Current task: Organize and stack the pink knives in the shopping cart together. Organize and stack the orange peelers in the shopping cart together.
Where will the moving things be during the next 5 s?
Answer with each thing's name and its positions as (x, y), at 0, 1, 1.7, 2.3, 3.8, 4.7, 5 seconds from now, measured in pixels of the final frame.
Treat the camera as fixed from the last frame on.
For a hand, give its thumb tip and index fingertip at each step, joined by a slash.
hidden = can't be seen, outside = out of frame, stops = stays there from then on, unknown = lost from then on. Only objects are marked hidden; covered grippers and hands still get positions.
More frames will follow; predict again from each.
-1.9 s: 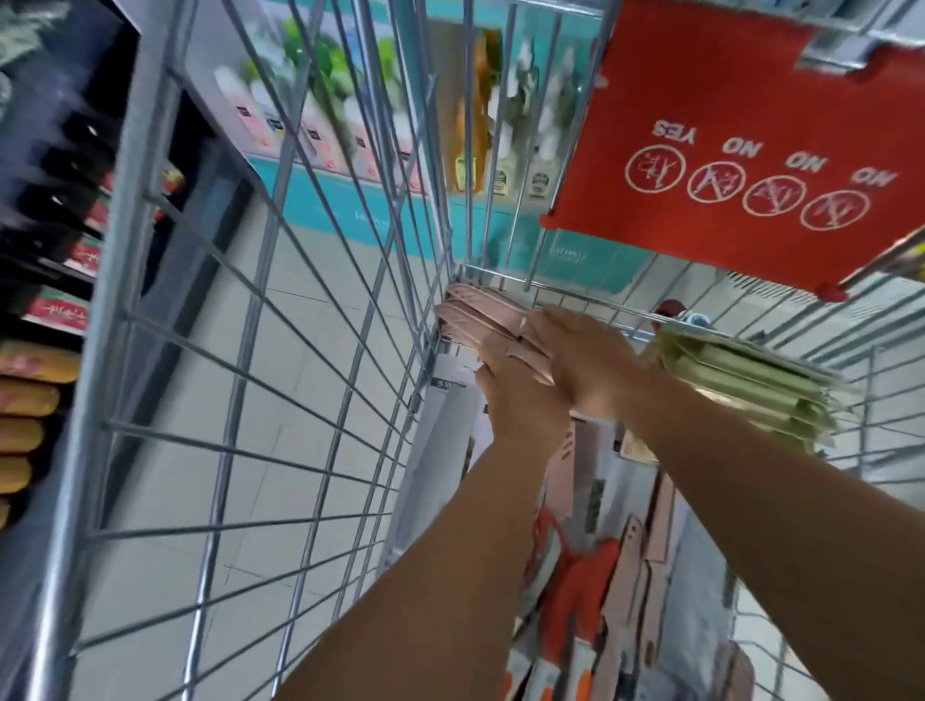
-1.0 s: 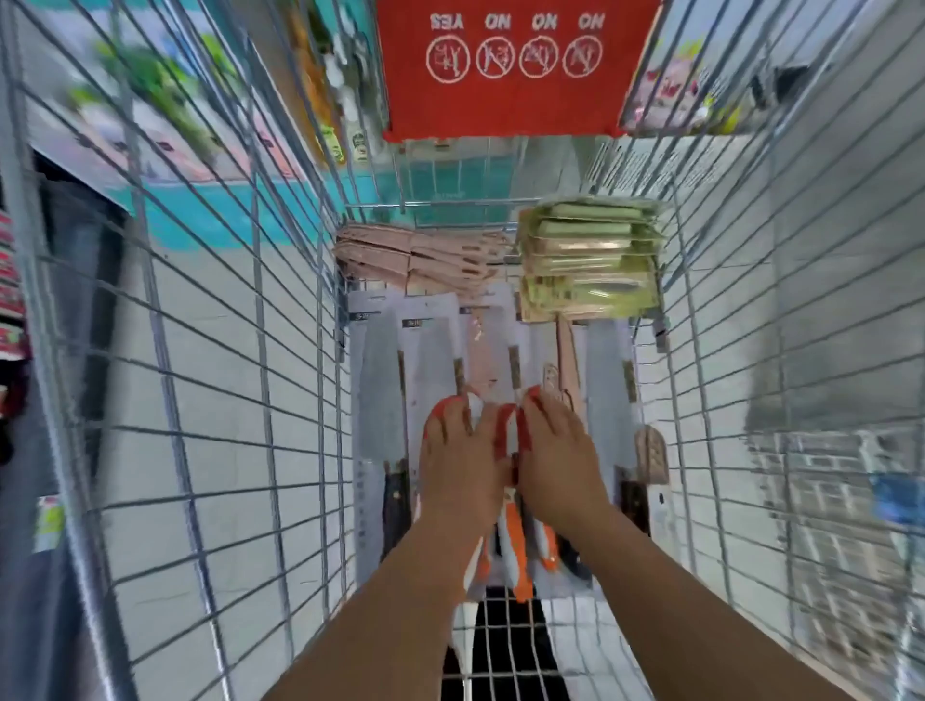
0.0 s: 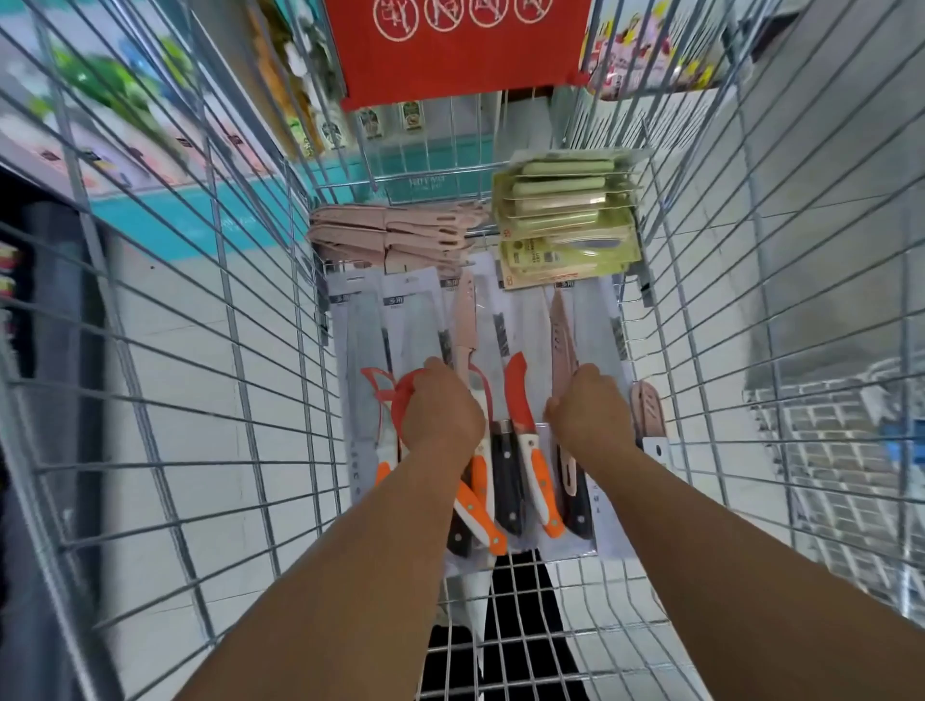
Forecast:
pink sheathed knife: (464, 340) (406, 284) (384, 258) hidden hidden hidden hidden
small bunch of pink knives: (564, 369) (395, 212) (374, 207) hidden hidden hidden hidden
bunch of orange curved peelers: (484, 455) (484, 455) (484, 455) (465, 461) (473, 456) (476, 454) (485, 449)
left hand: (458, 403)/(445, 380) (446, 300)/(414, 286) (397, 274)/(393, 225) (421, 434)/(374, 394) (398, 471)/(374, 457) (453, 496)/(405, 461) (482, 484)/(414, 469)
right hand: (561, 395)/(577, 385) (448, 237)/(432, 244) (422, 222)/(397, 211) (450, 391)/(439, 361) (492, 482)/(493, 424) (484, 501)/(508, 429) (488, 493)/(496, 439)

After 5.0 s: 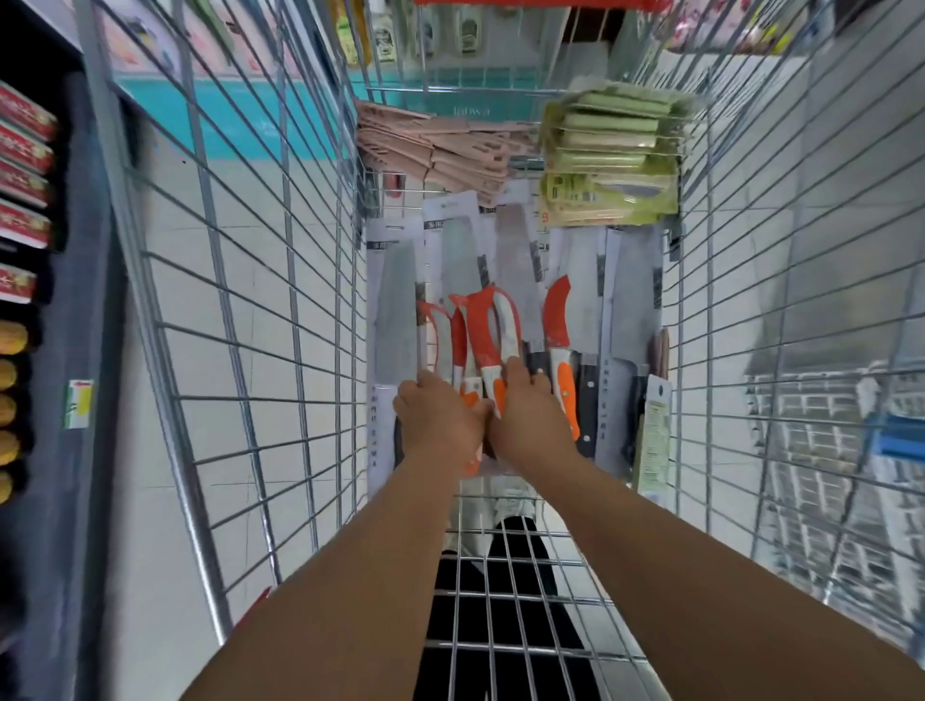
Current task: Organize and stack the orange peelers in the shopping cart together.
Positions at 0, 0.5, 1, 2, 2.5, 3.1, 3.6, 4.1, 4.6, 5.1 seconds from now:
yellow carded small knife: (653, 437) (653, 437) (653, 437) (653, 437) (653, 437) (653, 437) (653, 437) (656, 411) (658, 385) (550, 391)
bunch of orange curved peelers: (494, 369) (512, 366) (540, 363) (568, 350) (569, 356) (561, 340) (560, 322) (590, 333) (581, 339) (564, 329)
packaged black-handled kitchen knife: (457, 275) (457, 275) (457, 275) (460, 321) (428, 351) (414, 327) stops
left hand: (488, 396)/(426, 375) (492, 397)/(474, 393) (500, 359)/(503, 373) (467, 372)/(446, 374) (399, 409)/(368, 380) (523, 393)/(501, 379) (549, 369)/(525, 357) (599, 373)/(597, 370) (569, 403)/(569, 385) (535, 386)/(548, 376)
right hand: (492, 404)/(507, 359) (529, 400)/(553, 355) (574, 368)/(583, 345) (516, 386)/(516, 347) (518, 409)/(515, 355) (555, 397)/(615, 338) (581, 366)/(625, 321) (616, 396)/(661, 349) (669, 417)/(670, 400) (613, 423)/(666, 380)

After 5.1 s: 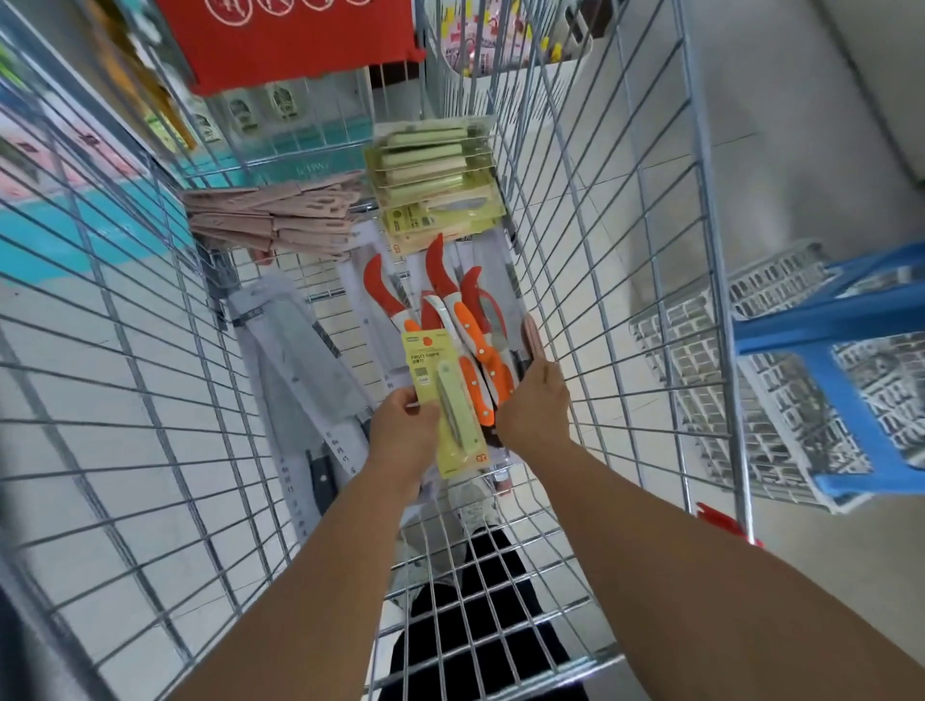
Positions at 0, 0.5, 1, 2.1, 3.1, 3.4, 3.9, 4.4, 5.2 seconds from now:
pink sheathed knife: (533, 344) (529, 352) (518, 357) (384, 238) (264, 189) hidden hidden hidden hidden
yellow carded small knife: (445, 402) (436, 412) (436, 414) (336, 342) (291, 280) (311, 214) (370, 92) (409, 162) hidden
yellow-green blister pack: hidden hidden hidden hidden hidden hidden hidden (440, 239) (402, 177)
left hand: (429, 402)/(439, 389) (419, 409)/(425, 394) (422, 415)/(426, 401) (314, 347)/(323, 341) (281, 296)/(280, 281) (325, 240)/(315, 228) (405, 109)/(306, 86) (377, 178)/(361, 132) (373, 179)/(370, 177)
right hand: (511, 409)/(543, 357) (519, 385)/(539, 365) (498, 369)/(535, 347) (417, 299)/(397, 283) (281, 205)/(259, 157) (322, 195)/(301, 179) (413, 126)/(387, 85) (440, 157)/(426, 137) (438, 166)/(427, 164)

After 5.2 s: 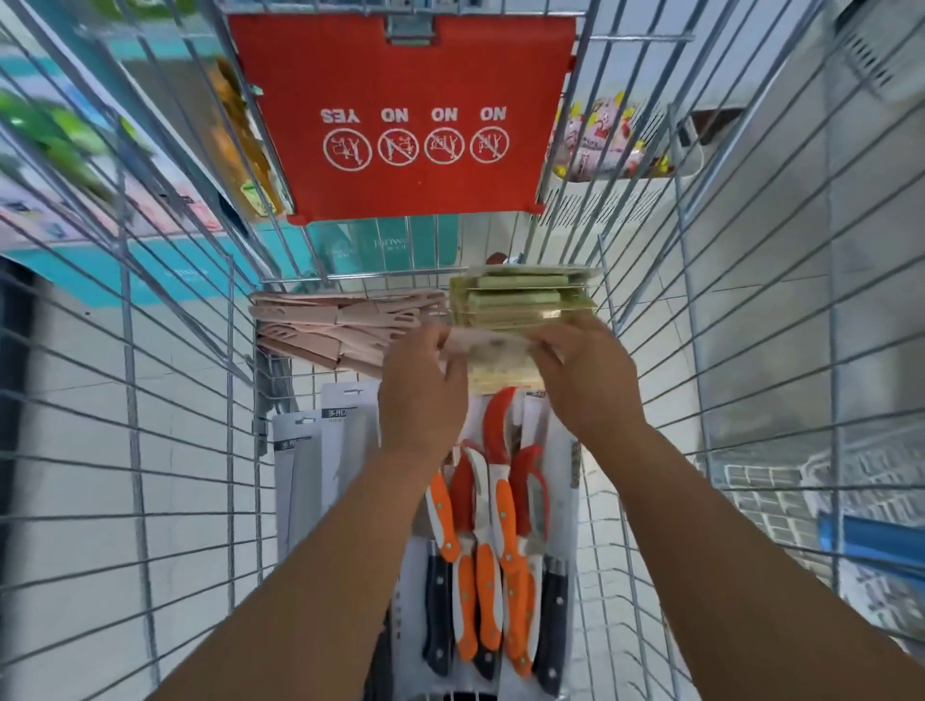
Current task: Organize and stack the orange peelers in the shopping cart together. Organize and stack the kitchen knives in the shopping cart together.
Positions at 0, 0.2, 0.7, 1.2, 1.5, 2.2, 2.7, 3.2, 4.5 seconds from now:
yellow-green blister pack: (494, 347) (506, 257) (511, 262) (531, 268) stops
bunch of orange curved peelers: (488, 535) (488, 535) (488, 535) (479, 520) (489, 540) (519, 547) (547, 551) (541, 564) (589, 555)
packaged black-handled kitchen knife: (350, 441) (350, 441) (350, 441) (350, 441) (350, 441) (330, 580) (335, 547) (318, 582) (371, 589)
packaged black-handled kitchen knife: hidden hidden hidden (424, 468) (424, 468) (424, 468) (441, 496) (357, 554) (310, 569)
packaged black-handled kitchen knife: hidden hidden hidden hidden hidden (489, 454) (489, 454) (489, 454) (502, 549)
left hand: (461, 343)/(458, 339) (472, 261)/(477, 256) (449, 320)/(478, 234) (466, 515)/(449, 465) (465, 567)/(466, 539) (430, 613)/(397, 561) (426, 577)/(414, 570) (312, 693)/(319, 675) (488, 578)/(478, 579)
right hand: (536, 338)/(523, 330) (556, 250)/(532, 238) (545, 291)/(537, 244) (482, 523)/(514, 469) (524, 565)/(531, 500) (496, 585)/(487, 548) (473, 600)/(464, 552) (361, 659)/(367, 585) (517, 614)/(531, 537)

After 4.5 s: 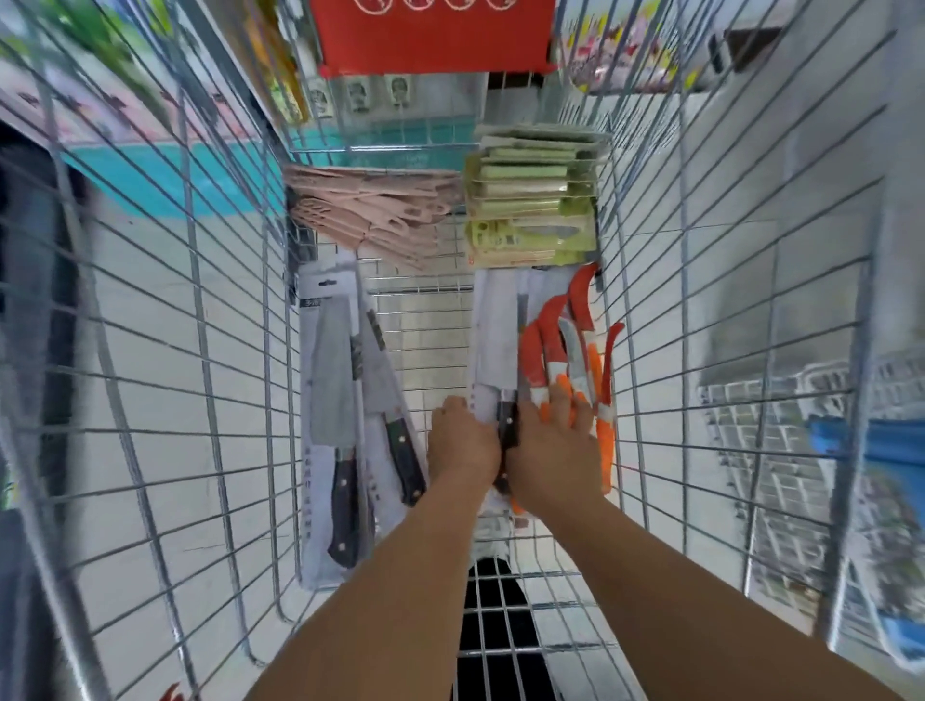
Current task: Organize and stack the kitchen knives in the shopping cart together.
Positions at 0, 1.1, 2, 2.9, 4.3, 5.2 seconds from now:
yellow pack with beige knife: hidden (378, 283) (390, 281) (491, 151) (538, 145) (538, 145)
bunch of orange curved peelers: (574, 376) (537, 390) (537, 390) (537, 390) (552, 373) (529, 398)
packaged black-handled kitchen knife: (499, 383) (348, 408) (359, 371) (363, 358) (371, 422) (371, 422)
packaged black-handled kitchen knife: (552, 347) (552, 347) (552, 347) (552, 347) (552, 347) (540, 385)
left hand: (485, 410)/(477, 414) (392, 461)/(368, 379) (391, 404)/(390, 351) (409, 405)/(394, 351) (513, 444)/(523, 411) (510, 448)/(508, 416)
right hand: (508, 436)/(525, 378) (388, 432)/(385, 416) (428, 306)/(415, 259) (524, 186)/(516, 131) (539, 412)/(565, 357) (528, 456)/(559, 424)

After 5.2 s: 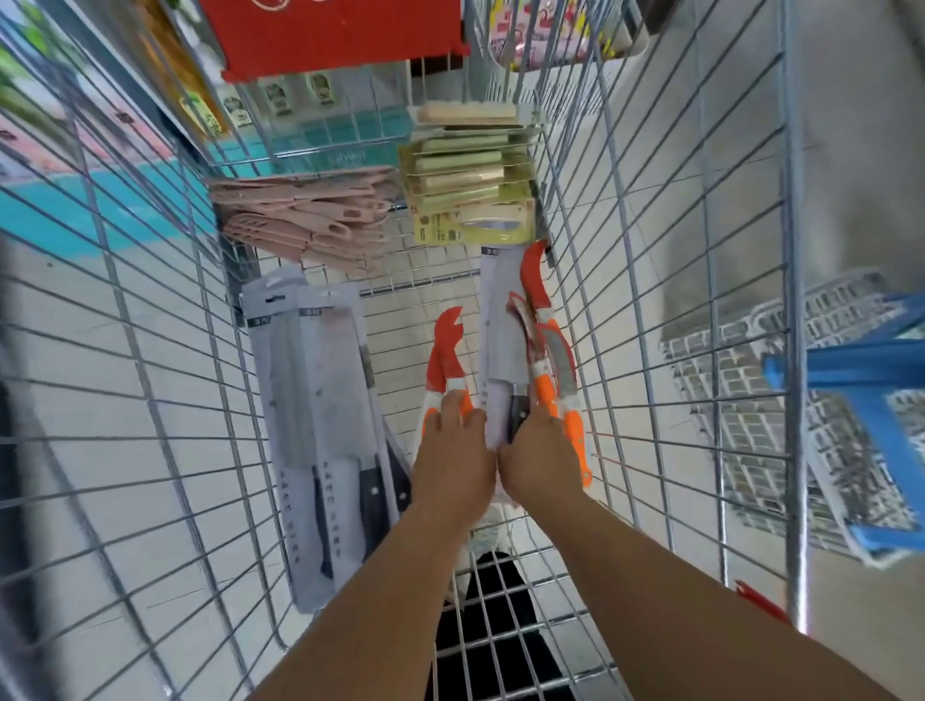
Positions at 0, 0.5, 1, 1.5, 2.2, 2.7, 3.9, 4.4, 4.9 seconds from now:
bunch of orange curved peelers: (499, 383) (499, 376) (500, 397) (474, 388) (539, 389) stops
packaged black-handled kitchen knife: hidden hidden hidden hidden hidden hidden (275, 437) (253, 472) outside
packaged black-handled kitchen knife: hidden hidden hidden hidden hidden hidden (300, 440) (286, 473) outside
packaged black-handled kitchen knife: (286, 441) (286, 441) (286, 441) (286, 441) (286, 441) hidden (333, 434) (328, 455) outside
packaged black-handled kitchen knife: (347, 434) (347, 434) (347, 434) (347, 434) (347, 434) (347, 434) (339, 469) (349, 532) hidden
packaged black-handled kitchen knife: (507, 369) (507, 369) (488, 394) (487, 362) (494, 339) (326, 435) (325, 451) (315, 488) hidden
left hand: (489, 435)/(482, 404) (476, 448)/(475, 407) (448, 448)/(450, 402) (463, 457)/(456, 395) (477, 414)/(492, 389) (318, 488)/(284, 419) (361, 472)/(297, 471) (341, 502)/(276, 454) unknown
right hand: (507, 439)/(532, 404) (501, 444)/(551, 403) (499, 462)/(532, 423) (518, 432)/(518, 408) (524, 409)/(532, 367) (338, 508)/(364, 502) (343, 459)/(356, 462) (386, 443)/(385, 462) (167, 610)/(94, 492)

